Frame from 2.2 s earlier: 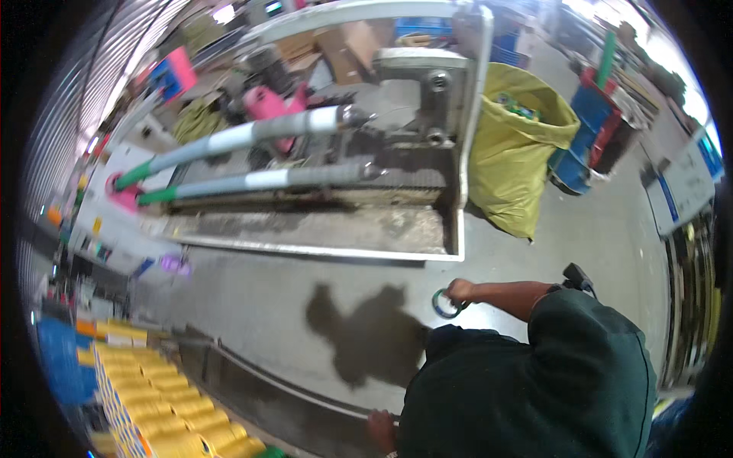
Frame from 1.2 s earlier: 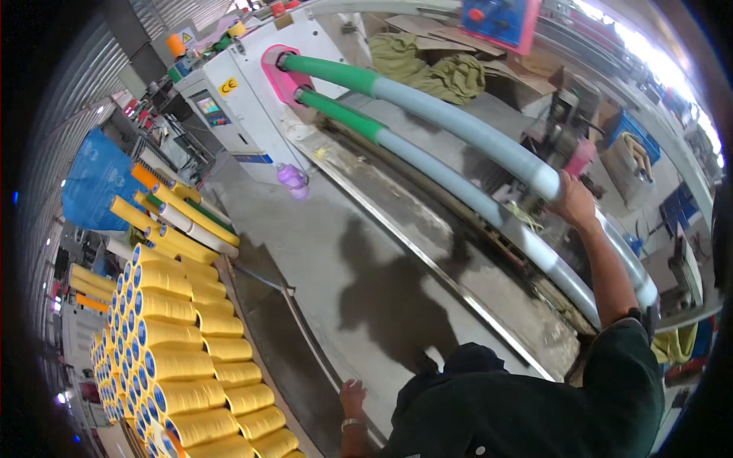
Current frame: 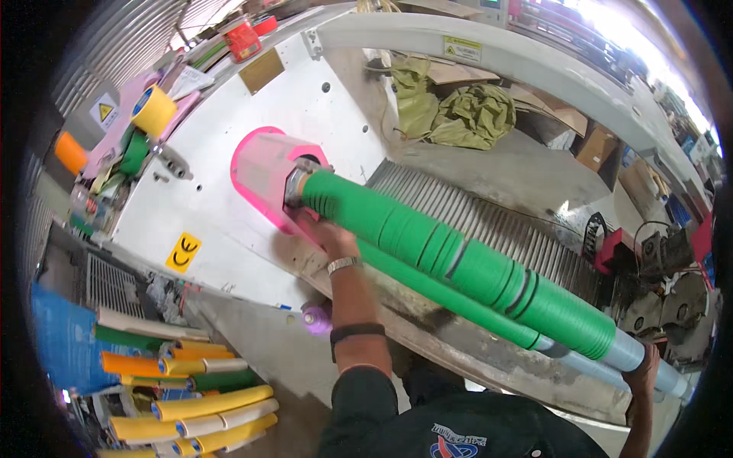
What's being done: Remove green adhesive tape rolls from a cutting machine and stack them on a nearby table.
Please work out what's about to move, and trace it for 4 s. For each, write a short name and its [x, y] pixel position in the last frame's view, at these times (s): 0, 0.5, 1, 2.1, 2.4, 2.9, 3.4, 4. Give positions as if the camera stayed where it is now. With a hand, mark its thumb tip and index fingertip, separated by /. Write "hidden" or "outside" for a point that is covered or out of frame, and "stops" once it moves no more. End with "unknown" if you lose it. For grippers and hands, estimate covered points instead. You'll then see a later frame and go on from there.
stack of cut green tape rolls: [458, 259] [491, 284] [615, 343] hidden hidden hidden hidden hidden
cardboard core end with green tape: hidden hidden [510, 285] hidden hidden [685, 379] hidden hidden
left hand: [295, 206]/[313, 183] [300, 208]/[317, 191] [536, 321]/[535, 284] [652, 383]/[654, 360] [667, 381]/[664, 366] unknown
right hand: [629, 369]/[645, 341] [624, 369]/[644, 338] [656, 380]/[673, 360] unknown

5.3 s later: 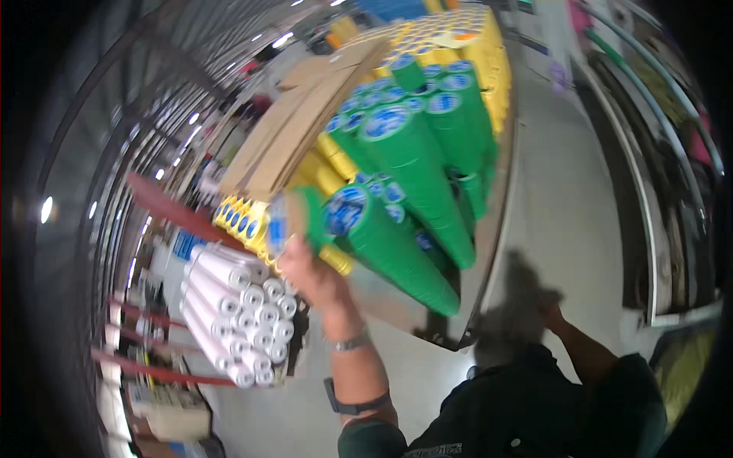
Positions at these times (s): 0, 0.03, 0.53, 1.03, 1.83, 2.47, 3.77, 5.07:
cardboard core end with green tape: [298, 222] [294, 227] [567, 324] hidden hidden hidden hidden hidden
left hand: [296, 240]/[303, 228] [295, 257]/[289, 242] [537, 313]/[538, 308] [582, 262]/[576, 256] [576, 111]/[576, 118] [566, 46]/[570, 55] [593, 44]/[597, 51] [642, 94]/[639, 94]
right hand: [526, 305]/[522, 302] [529, 309]/[525, 305] [541, 333]/[552, 298] unknown

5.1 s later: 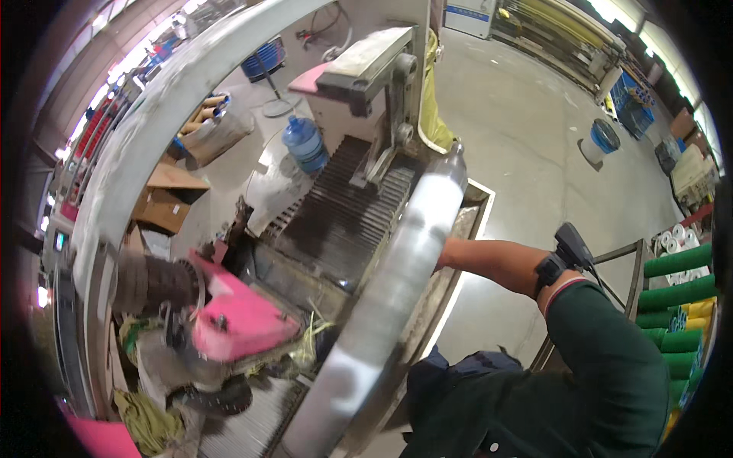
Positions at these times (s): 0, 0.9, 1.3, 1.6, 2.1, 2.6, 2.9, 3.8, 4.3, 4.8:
stack of cut green tape rolls: hidden [443, 177] [518, 118] [568, 129] [619, 151] [654, 188] [674, 226] [693, 284] stops
cardboard core end with green tape: hidden [411, 255] [454, 106] [517, 64] [609, 76] [674, 128] [710, 184] hidden hidden [690, 228]
left hand: [297, 441]/[291, 442] [415, 239]/[406, 238] [453, 100]/[455, 100] [523, 60]/[520, 66] [611, 76]/[608, 82] [673, 124]/[673, 133] [709, 178]/[709, 188] unknown
right hand: [420, 278]/[393, 255] [480, 97]/[476, 102] [577, 94]/[576, 97] [628, 154]/[627, 160] [654, 210]/[651, 214] [659, 250]/[656, 250] [658, 274]/[657, 273] [638, 263]/[635, 268] [625, 230]/[621, 234] [652, 218]/[646, 223]

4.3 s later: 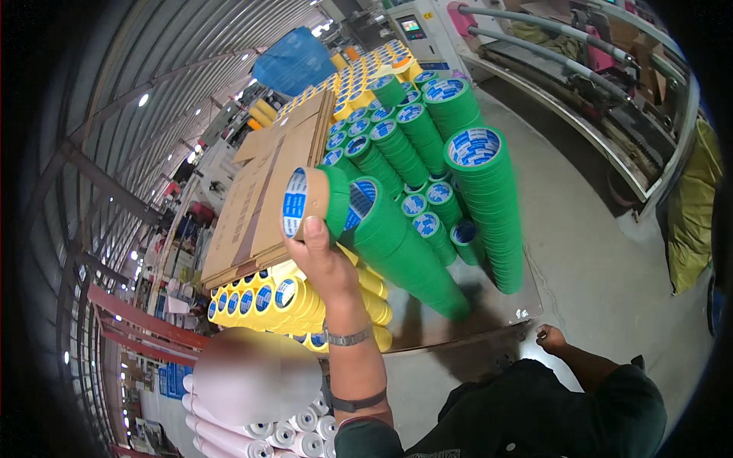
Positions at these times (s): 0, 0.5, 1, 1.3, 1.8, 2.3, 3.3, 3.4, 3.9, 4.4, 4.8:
cardboard core end with green tape: [314, 204] [487, 334] [569, 337] [620, 313] hidden hidden hidden hidden hidden hidden hidden
left hand: [308, 219]/[305, 191] [473, 341]/[477, 318] [569, 322]/[570, 336] [622, 293]/[622, 312] unknown
right hand: [538, 342]/[539, 333] [534, 357]/[542, 337] [611, 366]/[618, 350] [657, 365]/[663, 355] [674, 380]/[675, 381] unknown

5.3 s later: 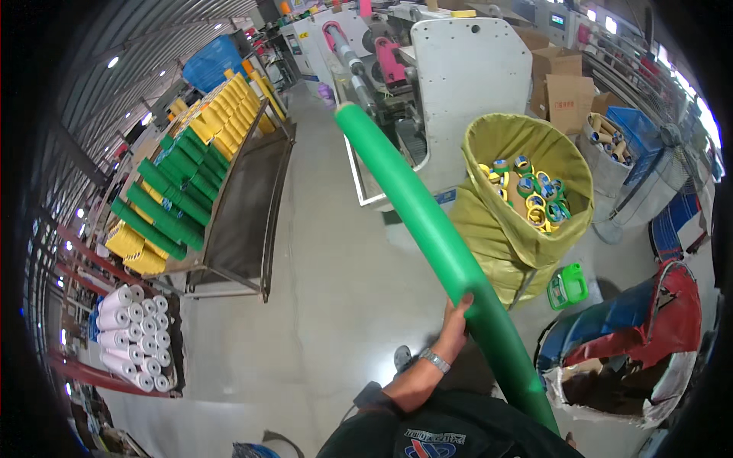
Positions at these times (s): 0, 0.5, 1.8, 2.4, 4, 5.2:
long uncut green tape log: [452, 261] [404, 198] [349, 72] [345, 56] [317, 43] [317, 43]
left hand: [468, 293]/[472, 287] [428, 225]/[437, 232] [320, 154]/[322, 156] [307, 132]/[308, 135] [308, 92]/[309, 96] [297, 47]/[295, 42]
right hand: [573, 425]/[558, 428] [542, 394]/[521, 396] [376, 124]/[394, 114] [358, 91]/[371, 83] unknown

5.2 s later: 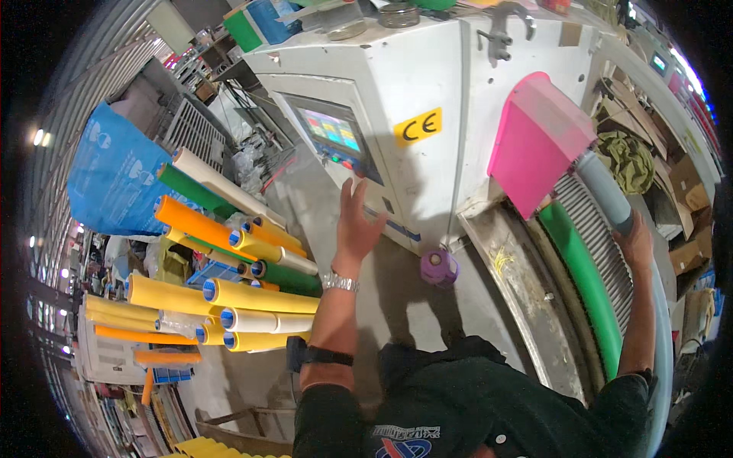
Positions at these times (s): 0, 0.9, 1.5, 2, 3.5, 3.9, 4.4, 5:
left hand: [382, 216]/[363, 182] [348, 168]/[342, 143] [342, 167]/[337, 143] [338, 159]/[332, 136] [364, 176]/[363, 149] [367, 175]/[366, 147] [369, 180]/[368, 155] [373, 242]/[381, 217]
right hand: [621, 236]/[634, 210] [435, 392]/[448, 388] [392, 412]/[402, 408] [386, 405]/[393, 404] [382, 411]/[394, 409] [385, 411]/[396, 410] [387, 411]/[400, 410] [378, 401]/[392, 400]

